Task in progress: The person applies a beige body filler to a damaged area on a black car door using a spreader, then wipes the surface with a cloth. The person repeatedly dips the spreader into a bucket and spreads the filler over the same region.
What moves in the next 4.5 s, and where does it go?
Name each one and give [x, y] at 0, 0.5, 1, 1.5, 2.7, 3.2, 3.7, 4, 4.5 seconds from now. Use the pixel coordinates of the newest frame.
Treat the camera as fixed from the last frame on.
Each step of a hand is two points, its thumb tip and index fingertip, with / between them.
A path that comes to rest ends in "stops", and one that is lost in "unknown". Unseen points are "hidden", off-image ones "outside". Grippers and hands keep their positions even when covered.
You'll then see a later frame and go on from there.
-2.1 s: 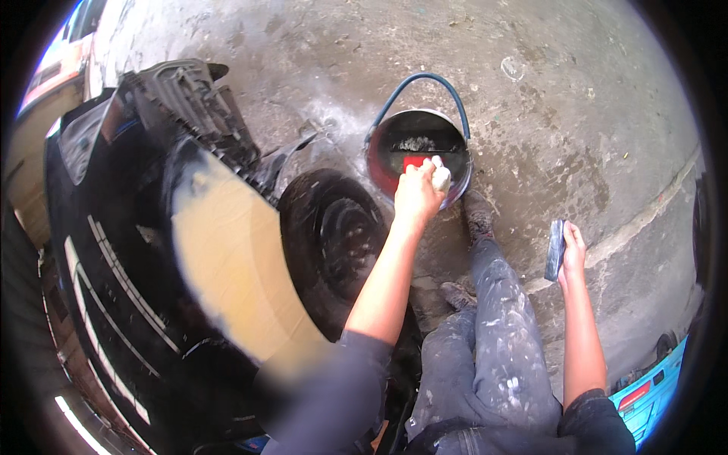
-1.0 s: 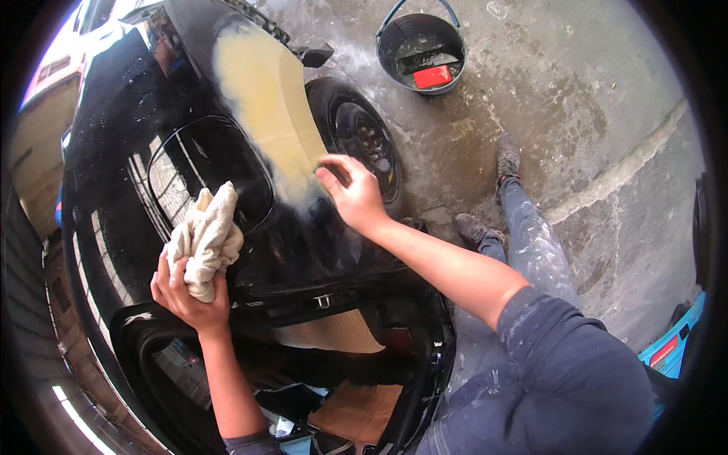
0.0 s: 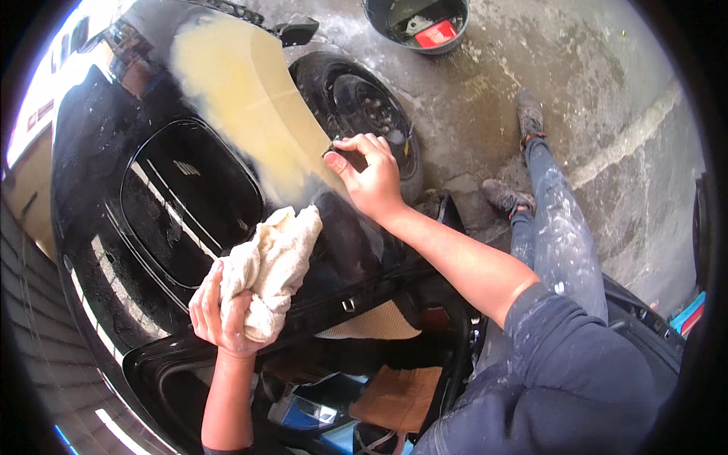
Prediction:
dark gray sanding block: [347, 158] [367, 219] [390, 239] [352, 199] [347, 147] [384, 206] [390, 206] [397, 221] [367, 192]
left hand: [278, 304]/[239, 288] [280, 297]/[239, 278] [271, 291]/[239, 277] [279, 290]/[239, 272] [278, 293]/[239, 277] [280, 295]/[243, 282] stops
right hand: [334, 185]/[347, 171] [347, 226]/[361, 213] [361, 237]/[375, 224] [340, 229]/[355, 214] [332, 167]/[347, 161] [355, 193]/[370, 189] [367, 193]/[379, 196] [371, 193]/[381, 197] [340, 185]/[354, 178]

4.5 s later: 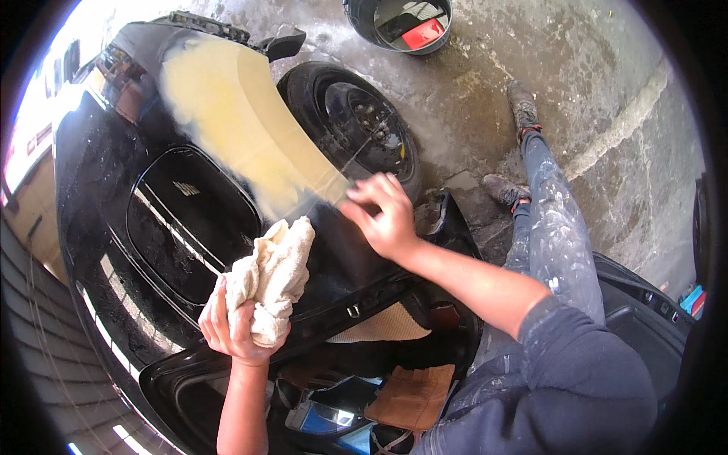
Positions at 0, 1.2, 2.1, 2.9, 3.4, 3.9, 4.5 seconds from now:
crumpled off-white cloth: [272, 276] [274, 285] [277, 290] [274, 287] [271, 287] [278, 289] [280, 293]
dark gray sanding block: [361, 201] [305, 169] [334, 187] [319, 158] [317, 170] [319, 182] [302, 165]
left hand: [286, 312]/[243, 297] [284, 314]/[245, 307] [286, 319]/[247, 311] [288, 320]/[244, 311] [287, 317]/[246, 307] [285, 319]/[247, 311] [287, 320]/[249, 316]
right hand: [334, 197]/[347, 189] [290, 186]/[300, 172] [312, 192]/[325, 183] [310, 184]/[324, 173] [297, 181]/[313, 173] [291, 186]/[305, 172] [280, 177]/[295, 163]

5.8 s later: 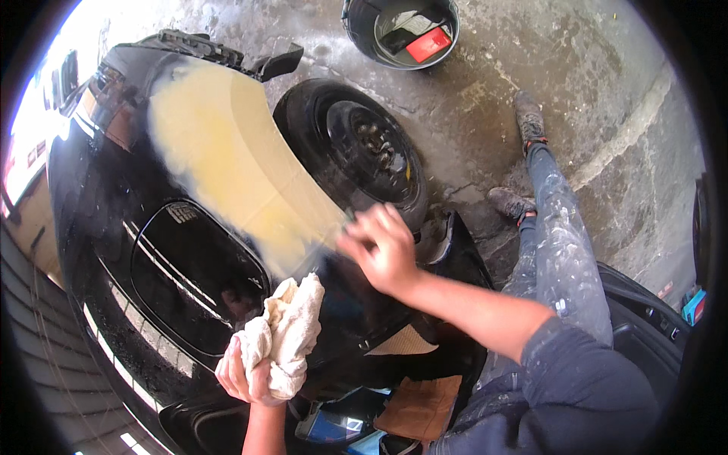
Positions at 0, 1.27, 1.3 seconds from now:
crumpled off-white cloth: [284, 333] [301, 340] [300, 341]
dark gray sanding block: [357, 231] [308, 214] [306, 213]
left hand: [302, 362]/[258, 356] [280, 360]/[273, 368] [281, 360]/[271, 369]
right hand: [328, 226]/[347, 223] [260, 186]/[276, 174] [263, 197]/[279, 183]

